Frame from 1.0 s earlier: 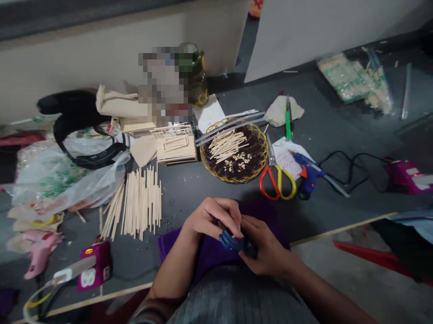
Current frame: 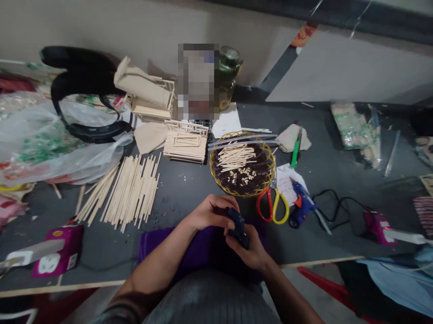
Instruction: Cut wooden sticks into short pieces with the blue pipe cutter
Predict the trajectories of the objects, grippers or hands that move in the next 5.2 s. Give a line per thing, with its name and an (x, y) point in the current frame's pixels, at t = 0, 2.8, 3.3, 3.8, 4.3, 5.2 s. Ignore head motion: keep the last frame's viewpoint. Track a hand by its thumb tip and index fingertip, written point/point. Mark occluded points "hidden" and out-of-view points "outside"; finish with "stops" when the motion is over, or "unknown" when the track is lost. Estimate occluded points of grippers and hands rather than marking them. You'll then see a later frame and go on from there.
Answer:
blue pipe cutter: (238, 228) (241, 225) (242, 214) (249, 218) (254, 216) (270, 229)
short wooden stick: hidden hidden (225, 205) (220, 185) (224, 174) hidden
left hand: (236, 230)/(240, 222) (236, 212)/(240, 213) (224, 187)/(226, 195) (200, 160)/(230, 159) (228, 181)/(232, 149) (259, 168)/(263, 163)
right hand: (226, 237)/(226, 238) (228, 231)/(225, 230) (232, 230)/(228, 229) (240, 231)/(230, 218) (245, 231)/(234, 218) (261, 244)/(249, 227)

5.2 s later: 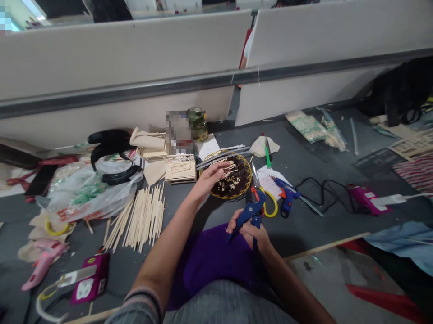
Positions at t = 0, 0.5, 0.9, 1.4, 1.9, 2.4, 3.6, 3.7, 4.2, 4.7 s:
blue pipe cutter: (250, 213) (243, 212) (243, 211) (243, 210) (243, 212) (243, 214) (226, 208) stops
left hand: (224, 169)/(231, 167) (221, 180)/(229, 171) (225, 180)/(230, 182) (219, 178)/(217, 180) (215, 173)/(215, 174) (227, 172)/(226, 174) (214, 197)/(215, 199) (216, 200)/(216, 202) (215, 202)/(217, 210) (218, 201)/(215, 211)
right hand: (244, 226)/(236, 217) (235, 220)/(230, 213) (236, 221)/(231, 213) (234, 222)/(230, 213) (234, 223)/(230, 215) (233, 226)/(229, 218) (230, 218)/(226, 206) (230, 218)/(226, 206) (229, 221)/(225, 207) (229, 219)/(228, 213)

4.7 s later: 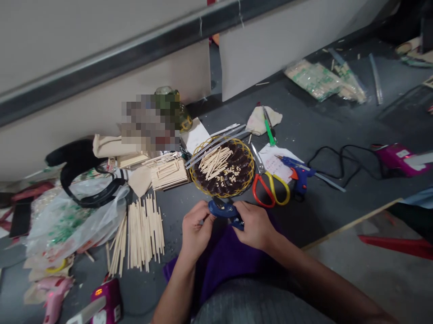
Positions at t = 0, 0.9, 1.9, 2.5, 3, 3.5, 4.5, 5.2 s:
blue pipe cutter: (227, 212) (224, 201) (227, 221) (227, 218) (226, 203) (225, 198) (227, 217) (226, 223)
short wooden stick: (206, 217) (207, 202) hidden hidden (211, 202) (208, 194) (205, 222) (204, 231)
left hand: (217, 210)/(216, 223) (214, 198)/(216, 206) (217, 226)/(221, 233) (217, 222)/(221, 236) (219, 199)/(217, 215) (217, 192)/(214, 204) (215, 220)/(218, 225) (216, 225)/(219, 239)
right hand: (235, 221)/(233, 215) (232, 210)/(231, 207) (235, 231)/(227, 213) (233, 230)/(227, 215) (229, 210)/(231, 209) (228, 206)/(229, 206) (233, 226)/(229, 214) (233, 232)/(228, 220)

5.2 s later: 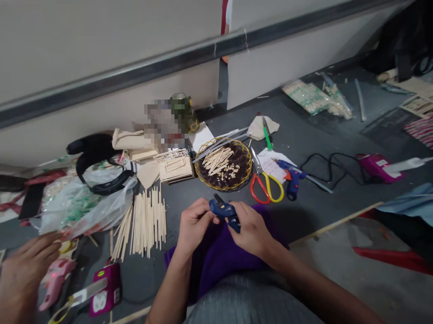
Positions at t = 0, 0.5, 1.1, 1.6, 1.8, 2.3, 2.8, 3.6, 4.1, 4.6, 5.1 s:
blue pipe cutter: (225, 212) (228, 203) (225, 193) (227, 193) (226, 192) (229, 192) (239, 200) (229, 212) (230, 207) (228, 193) (230, 189)
short wooden stick: (206, 212) (212, 199) (212, 184) (214, 186) (214, 185) (215, 185) (214, 194) (212, 211) (215, 204) (215, 185) (217, 180)
left hand: (217, 209)/(220, 220) (221, 197)/(221, 211) (219, 182)/(218, 192) (221, 185)/(222, 191) (221, 184)/(222, 188) (220, 185)/(222, 185) (217, 197)/(216, 194) (223, 211)/(224, 217) (225, 203)/(226, 210) (225, 184)/(221, 190) (224, 180)/(222, 183)
right hand: (232, 219)/(227, 209) (229, 209)/(230, 209) (226, 200)/(227, 200) (227, 199)/(229, 201) (226, 199)/(228, 200) (229, 200)/(230, 201) (237, 211)/(235, 206) (234, 221)/(230, 209) (233, 215)/(231, 209) (229, 199)/(231, 202) (230, 196)/(229, 196)

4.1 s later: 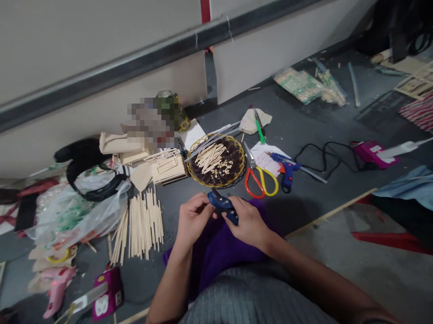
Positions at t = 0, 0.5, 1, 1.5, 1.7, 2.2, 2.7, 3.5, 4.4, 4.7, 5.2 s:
blue pipe cutter: (223, 205) (222, 191) (224, 187) (227, 196) (219, 203) (219, 207) (220, 206) stops
short wooden stick: (206, 204) (207, 184) (209, 179) (208, 189) (200, 197) (200, 208) (201, 205) (202, 204) hidden hidden hidden
left hand: (216, 202)/(218, 210) (216, 183)/(214, 189) (216, 178)/(215, 181) (209, 187)/(208, 190) (207, 196)/(208, 199) (211, 205)/(212, 209) (212, 202)/(212, 209) (211, 203)/(213, 206) (209, 202)/(213, 211) (212, 200)/(215, 208) (211, 199)/(212, 210)
right hand: (227, 213)/(225, 208) (222, 197)/(225, 200) (224, 194)/(223, 194) (226, 203)/(225, 199) (224, 211)/(220, 202) (225, 216)/(221, 206) (226, 215)/(223, 209) (225, 215)/(223, 208) (225, 213)/(222, 203) stops

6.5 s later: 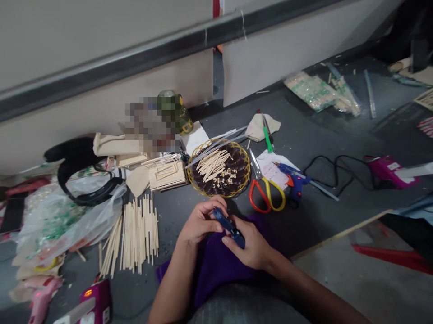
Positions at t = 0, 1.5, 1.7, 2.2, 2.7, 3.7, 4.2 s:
blue pipe cutter: (229, 227) (225, 205) (223, 202) (223, 203) (223, 202) (247, 209) (247, 212)
short wooden stick: hidden (212, 197) (209, 195) hidden hidden (225, 231) (224, 238)
left hand: (225, 231)/(225, 219) (215, 197)/(218, 202) (214, 196)/(217, 200) (213, 196)/(216, 200) (213, 196)/(216, 200) (228, 234)/(229, 238) (231, 242)/(231, 234)
right hand: (225, 237)/(225, 232) (222, 212)/(223, 213) (222, 211)/(224, 212) (223, 210)/(226, 212) (223, 210)/(226, 213) (228, 227)/(233, 222) (228, 233)/(230, 226)

